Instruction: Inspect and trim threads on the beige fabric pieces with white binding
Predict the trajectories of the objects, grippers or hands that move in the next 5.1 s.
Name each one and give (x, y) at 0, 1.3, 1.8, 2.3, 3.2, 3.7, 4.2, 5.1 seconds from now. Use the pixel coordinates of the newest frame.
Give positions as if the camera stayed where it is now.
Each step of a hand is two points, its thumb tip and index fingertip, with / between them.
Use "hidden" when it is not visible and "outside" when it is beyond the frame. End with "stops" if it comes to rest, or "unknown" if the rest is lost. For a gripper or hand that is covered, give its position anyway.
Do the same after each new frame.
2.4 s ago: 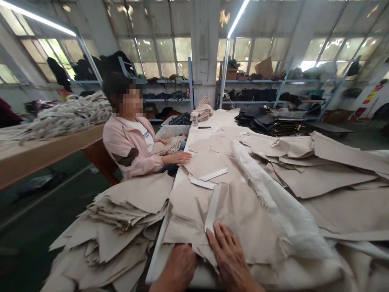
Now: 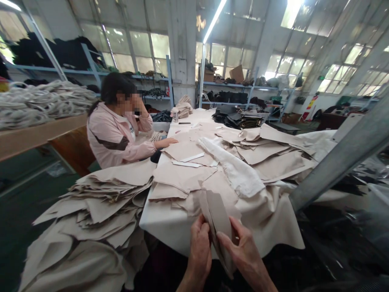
beige fabric piece with white binding: (218, 225) (222, 247) (218, 238) (215, 229) (210, 238) (213, 234) (173, 218) outside
left hand: (213, 222)/(214, 214) (214, 223)/(217, 221) unknown
right hand: (220, 229)/(219, 220) (236, 245)/(229, 238) unknown

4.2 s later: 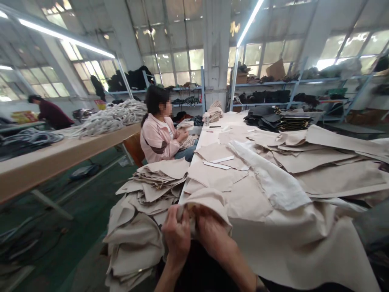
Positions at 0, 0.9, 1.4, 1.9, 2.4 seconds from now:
beige fabric piece with white binding: (205, 209) (163, 276) outside outside outside
left hand: (187, 211)/(185, 213) (137, 267)/(145, 270) outside outside (126, 288)/outside
right hand: (203, 219)/(196, 208) outside outside (154, 281)/outside unknown

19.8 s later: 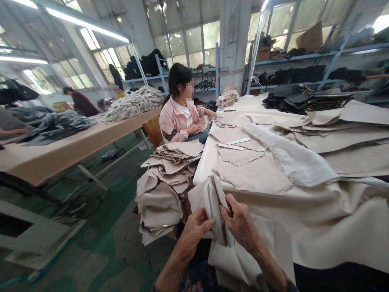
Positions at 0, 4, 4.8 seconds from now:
beige fabric piece with white binding: (213, 209) (219, 185) (202, 198)
left hand: (216, 217)/(217, 214) (229, 224)/(227, 205) (199, 202)/(195, 196)
right hand: (223, 207)/(223, 212) (227, 189)/(223, 189) (210, 231)/(211, 205)

